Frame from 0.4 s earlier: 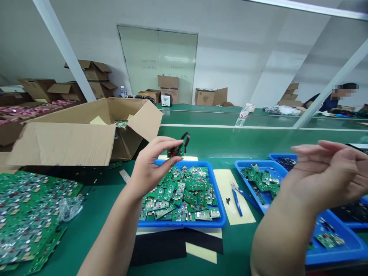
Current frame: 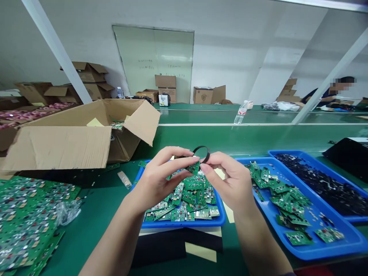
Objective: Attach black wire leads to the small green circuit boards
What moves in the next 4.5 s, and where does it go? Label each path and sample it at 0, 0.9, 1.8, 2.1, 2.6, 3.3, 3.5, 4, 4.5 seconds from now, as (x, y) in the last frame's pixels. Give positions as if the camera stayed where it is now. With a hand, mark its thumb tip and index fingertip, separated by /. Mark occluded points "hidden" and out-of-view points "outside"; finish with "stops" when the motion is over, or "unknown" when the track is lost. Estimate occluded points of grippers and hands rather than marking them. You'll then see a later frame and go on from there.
small green circuit board: (193, 167) (187, 164) (188, 162) (191, 167) (176, 156) (221, 160) hidden hidden hidden
thin black strip: (205, 149) (194, 193) (207, 203) (213, 208) (203, 133) (220, 126) (250, 145) (251, 140) (203, 154)
left hand: (189, 173)/(201, 162) (186, 171)/(198, 166) (187, 168)/(192, 156) (191, 177)/(200, 164) (178, 158)/(183, 144) (196, 163)/(195, 151) (177, 169)/(173, 166) (167, 174)/(165, 170) (171, 164)/(173, 154)
right hand: (202, 167)/(197, 169) (208, 163)/(197, 163) (197, 169)/(198, 179) (195, 173)/(201, 181) (203, 149)/(203, 135) (223, 149)/(233, 124) (249, 154)/(259, 139) (245, 148)/(257, 135) (213, 146)/(210, 146)

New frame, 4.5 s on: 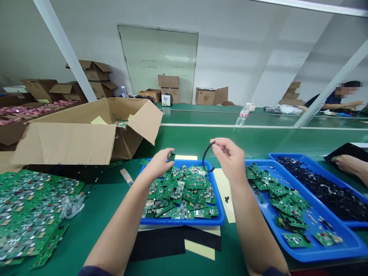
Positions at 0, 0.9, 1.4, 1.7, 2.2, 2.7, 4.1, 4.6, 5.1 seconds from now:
thin black strip: (205, 154) (185, 169) (198, 159) (203, 164) (203, 168) (202, 168) (199, 164) (198, 156) (198, 149)
small green circuit board: (171, 157) (181, 151) (187, 152) (187, 161) (186, 160) (188, 161) (189, 161) (184, 159) (184, 159)
left hand: (173, 163)/(175, 153) (191, 159)/(189, 163) (193, 162)/(200, 156) (197, 167)/(189, 140) (194, 163)/(200, 156) (190, 160)/(202, 157) (193, 158)/(198, 170) (187, 153)/(188, 166) (186, 155)/(185, 168)
right hand: (215, 146)/(212, 146) (199, 158)/(197, 137) (201, 155)/(199, 156) (209, 153)/(206, 154) (197, 164)/(195, 170) (197, 164)/(195, 169) (196, 162)/(195, 169) (199, 158)/(194, 158) (206, 153)/(206, 135)

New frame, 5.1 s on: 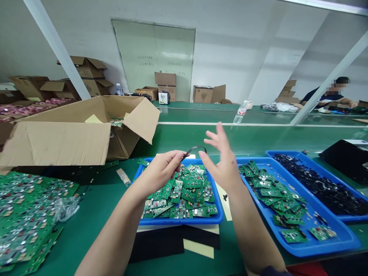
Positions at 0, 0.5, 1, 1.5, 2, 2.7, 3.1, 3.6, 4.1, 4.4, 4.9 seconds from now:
thin black strip: (197, 148) (185, 143) (206, 146) (206, 189) (214, 184) (217, 177) (207, 181) (205, 173) (200, 154) (206, 148) (211, 153)
small green circuit board: (182, 159) (189, 159) (187, 156) (191, 159) (187, 155) (189, 157) (191, 161) (192, 162) (195, 164) (192, 161) (190, 161)
left hand: (184, 154)/(183, 168) (189, 167)/(200, 146) (191, 164)/(198, 146) (187, 162)/(200, 152) (190, 162)/(193, 147) (193, 167)/(195, 151) (193, 170)/(196, 156) (195, 169)/(200, 154) (195, 174)/(199, 147) (192, 173)/(197, 156) (192, 170)/(199, 155)
right hand: (205, 152)/(204, 133) (198, 157)/(195, 157) (200, 159)/(194, 162) (211, 147)/(203, 156) (195, 162)/(198, 173) (198, 163)/(201, 171) (192, 164)/(198, 172) (198, 160)/(196, 162) (205, 154)/(199, 153) (220, 152)/(236, 133) (203, 162)/(200, 165)

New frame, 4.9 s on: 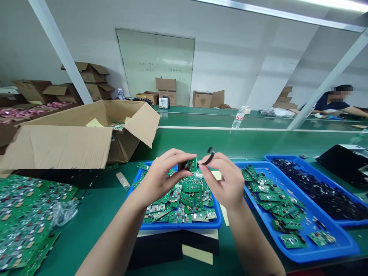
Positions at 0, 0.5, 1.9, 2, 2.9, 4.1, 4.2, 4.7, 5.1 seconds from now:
thin black strip: (210, 157) (200, 179) (196, 162) (202, 162) (201, 137) (256, 150) (250, 143) (195, 138) (191, 141)
small green circuit board: (189, 165) (181, 160) (191, 163) (183, 156) (199, 167) hidden hidden hidden hidden
small green circuit board: hidden hidden hidden hidden hidden hidden (193, 175) (190, 157) (182, 151)
left hand: (192, 173)/(198, 159) (178, 165)/(188, 155) (189, 175)/(199, 155) (184, 168)/(191, 149) (203, 168)/(204, 162) (189, 190)/(193, 185) (189, 185)/(194, 184) (194, 163)/(190, 158) (185, 153)/(180, 149)
right hand: (202, 166)/(199, 169) (219, 154)/(205, 155) (193, 171)/(198, 179) (203, 161)/(200, 160) (204, 155)/(204, 137) (257, 160)/(261, 151) (251, 153)/(255, 144) (197, 162)/(197, 139) (195, 161)/(197, 139)

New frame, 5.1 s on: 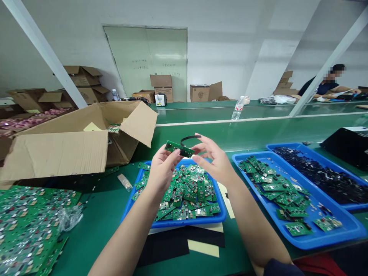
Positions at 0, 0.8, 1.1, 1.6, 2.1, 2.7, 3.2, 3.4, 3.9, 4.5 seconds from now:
thin black strip: (187, 138) (193, 155) (192, 155) (204, 149) (191, 160) (192, 159) (193, 155) (192, 153) (195, 153) (206, 150)
small green circuit board: (179, 150) (175, 158) (174, 158) (176, 158) (186, 164) (188, 167) (187, 164) (184, 165) (191, 166) (187, 159)
left hand: (182, 151)/(177, 147) (193, 161)/(186, 157) (191, 161)/(184, 157) (186, 154)/(186, 148) (192, 162)/(198, 164) (192, 161)/(194, 172) (189, 157)/(191, 168) (185, 152)/(189, 164) (196, 167)/(198, 176) (192, 165)/(197, 147)
right hand: (193, 158)/(194, 136) (203, 157)/(190, 158) (195, 157)/(189, 143) (208, 145)/(205, 146) (193, 160)/(191, 165) (196, 161)/(195, 168) (192, 160)/(194, 150) (196, 157)/(192, 155) (200, 156)/(194, 138) (197, 158)/(194, 159)

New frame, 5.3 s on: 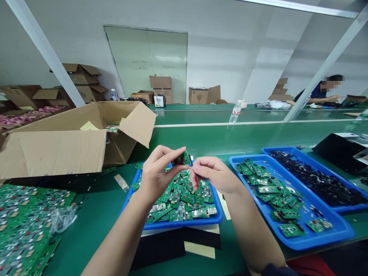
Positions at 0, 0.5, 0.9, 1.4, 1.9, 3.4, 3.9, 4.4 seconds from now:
thin black strip: (191, 160) (193, 154) (193, 153) (196, 153) (196, 149) (192, 164) (191, 158) (191, 158)
small green circuit board: (182, 159) (190, 160) (187, 163) (191, 162) (187, 159) (185, 161) (188, 161) (189, 160)
left hand: (187, 166)/(190, 149) (193, 168)/(193, 151) (189, 165)/(190, 150) (194, 168)/(195, 158) (191, 169)/(190, 153) (188, 169)/(191, 153) (190, 168)/(197, 152) (190, 163)/(197, 165)
right hand: (191, 167)/(194, 179) (192, 161)/(192, 155) (196, 158)/(192, 158) (200, 153)/(196, 157) (207, 150)/(204, 143) (190, 166)/(194, 173) (189, 162)/(190, 165) (190, 161)/(192, 167)

